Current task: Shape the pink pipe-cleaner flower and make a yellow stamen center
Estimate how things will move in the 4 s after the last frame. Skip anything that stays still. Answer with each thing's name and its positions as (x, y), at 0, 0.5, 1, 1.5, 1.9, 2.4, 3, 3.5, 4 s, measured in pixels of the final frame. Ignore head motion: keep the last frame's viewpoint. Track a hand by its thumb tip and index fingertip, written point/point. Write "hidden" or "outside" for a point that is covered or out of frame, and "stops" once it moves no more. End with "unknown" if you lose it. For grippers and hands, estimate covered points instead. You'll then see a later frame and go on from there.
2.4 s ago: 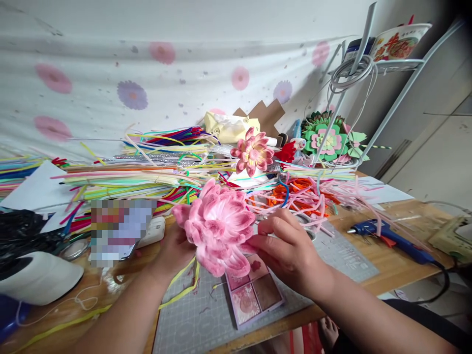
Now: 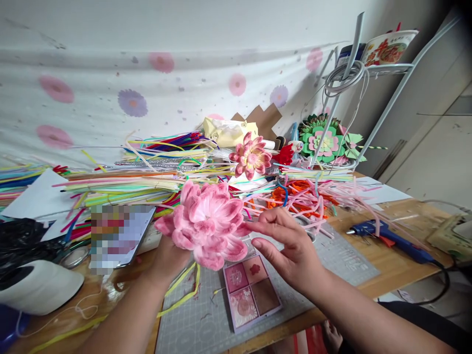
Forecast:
pink pipe-cleaner flower with wrapped stem: hidden hidden (224, 226) (215, 260) (231, 298) (217, 285) (187, 270) (204, 264) (182, 264)
right hand: (253, 242)/(245, 226) (247, 242)/(249, 233) (257, 251)/(254, 245) (255, 294)/(264, 294) (260, 293)/(271, 313) (274, 257)/(260, 254) (239, 304)/(236, 282) (229, 298)/(221, 252) (242, 293)/(235, 267)

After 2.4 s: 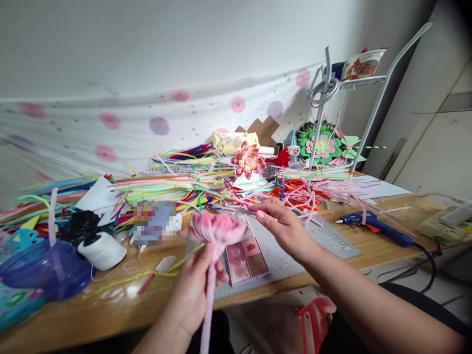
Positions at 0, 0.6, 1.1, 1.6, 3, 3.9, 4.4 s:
pink pipe-cleaner flower with wrapped stem: (218, 235) (199, 230) (211, 228) (196, 226) (208, 227) (207, 229) (214, 227)
left hand: (220, 238)/(218, 251) (197, 235)/(202, 252) (209, 235)/(216, 252) (193, 229)/(199, 246) (204, 233)/(211, 257) (202, 240)/(218, 239) (210, 236)/(214, 256)
right hand: (253, 214)/(248, 218) (234, 252)/(233, 241) (225, 242)/(220, 214) (237, 248)/(234, 234) (230, 247)/(225, 216) (240, 269)/(243, 252) (226, 247)/(222, 215)

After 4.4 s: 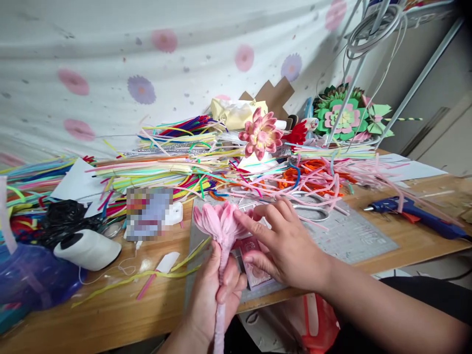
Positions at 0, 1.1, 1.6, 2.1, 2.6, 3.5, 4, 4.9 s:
pink pipe-cleaner flower with wrapped stem: (223, 229) (215, 228) (214, 229) (221, 231) (228, 229) (206, 227) (224, 230) (212, 230)
left hand: (219, 240)/(226, 267) (210, 242)/(231, 240) (208, 243)/(230, 241) (216, 242)/(226, 269) (225, 241)/(237, 261) (202, 240)/(223, 240) (222, 242)/(234, 264) (208, 244)/(229, 242)
right hand: (245, 261)/(235, 217) (257, 288)/(261, 264) (248, 300)/(246, 261) (240, 261)/(232, 213) (237, 270)/(231, 213) (245, 292)/(243, 257) (239, 264)/(231, 213) (246, 284)/(243, 243)

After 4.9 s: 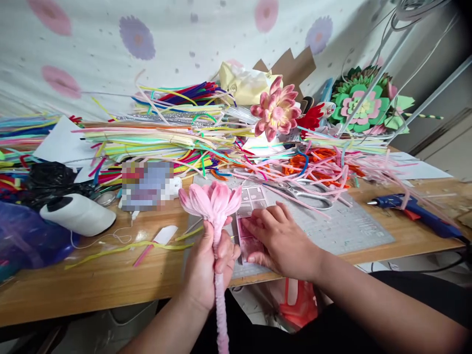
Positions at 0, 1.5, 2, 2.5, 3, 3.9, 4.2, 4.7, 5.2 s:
pink pipe-cleaner flower with wrapped stem: (214, 207) (232, 209) (241, 211) (248, 217) (215, 207) (223, 206) (232, 205) (216, 210) (213, 208)
left hand: (208, 221)/(231, 220) (229, 225)/(243, 252) (233, 225)/(245, 262) (243, 225)/(247, 262) (214, 218)/(223, 249) (226, 220)/(234, 251) (233, 222)/(243, 254) (218, 221)/(233, 232) (211, 221)/(230, 238)
right hand: (245, 261)/(244, 223) (254, 242)/(245, 188) (267, 195)/(272, 204) (268, 182)/(274, 202) (258, 250)/(257, 235) (252, 240)/(241, 187) (253, 243)/(248, 192) (263, 235)/(259, 216) (242, 257)/(239, 226)

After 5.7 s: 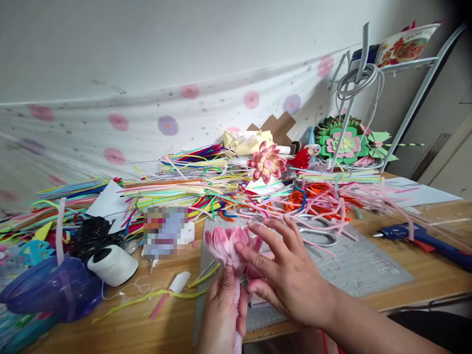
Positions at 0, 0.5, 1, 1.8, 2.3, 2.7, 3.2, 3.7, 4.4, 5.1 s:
pink pipe-cleaner flower with wrapped stem: (231, 251) (227, 251) (224, 253) (233, 247) (231, 246) (226, 245) (237, 249) (239, 247) (228, 246) (220, 248)
left hand: (230, 263)/(244, 292) (230, 265)/(240, 285) (225, 263)/(234, 286) (235, 256)/(240, 279) (230, 257)/(236, 277) (223, 256)/(237, 267) (234, 260)/(243, 289) (238, 261)/(245, 285) (225, 258)/(237, 271) (216, 256)/(234, 263)
right hand: (246, 283)/(238, 244) (264, 274)/(256, 246) (260, 289)/(259, 268) (256, 233)/(249, 227) (262, 267)/(261, 255) (255, 290)/(261, 272) (249, 275)/(241, 239) (255, 269)/(249, 235) (262, 271)/(257, 242) (260, 297)/(259, 274)

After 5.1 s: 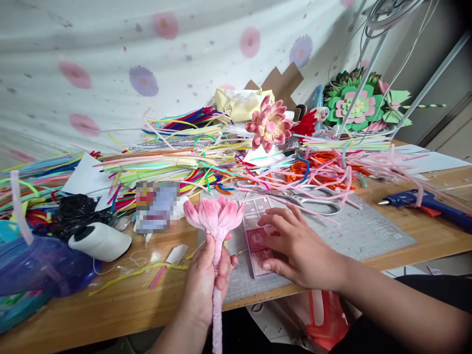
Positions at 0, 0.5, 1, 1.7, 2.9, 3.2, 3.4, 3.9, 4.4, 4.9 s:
pink pipe-cleaner flower with wrapped stem: (216, 221) (226, 222) (228, 224) (220, 222) (217, 220) (218, 221) (217, 220) (237, 227) (218, 222) (220, 221)
left hand: (211, 230)/(232, 235) (222, 238)/(228, 275) (225, 239)/(244, 240) (219, 237)/(236, 242) (213, 233)/(237, 238) (211, 236)/(237, 238) (212, 237)/(235, 241) (234, 245)/(246, 273) (220, 237)/(237, 241) (221, 236)/(241, 240)
right hand: (261, 268)/(259, 245) (260, 261)/(252, 207) (274, 251)/(267, 231) (261, 262)/(261, 243) (272, 251)/(268, 238) (265, 263)/(266, 243) (261, 270)/(266, 252) (254, 269)/(244, 218) (266, 246)/(261, 225) (256, 274)/(249, 236)

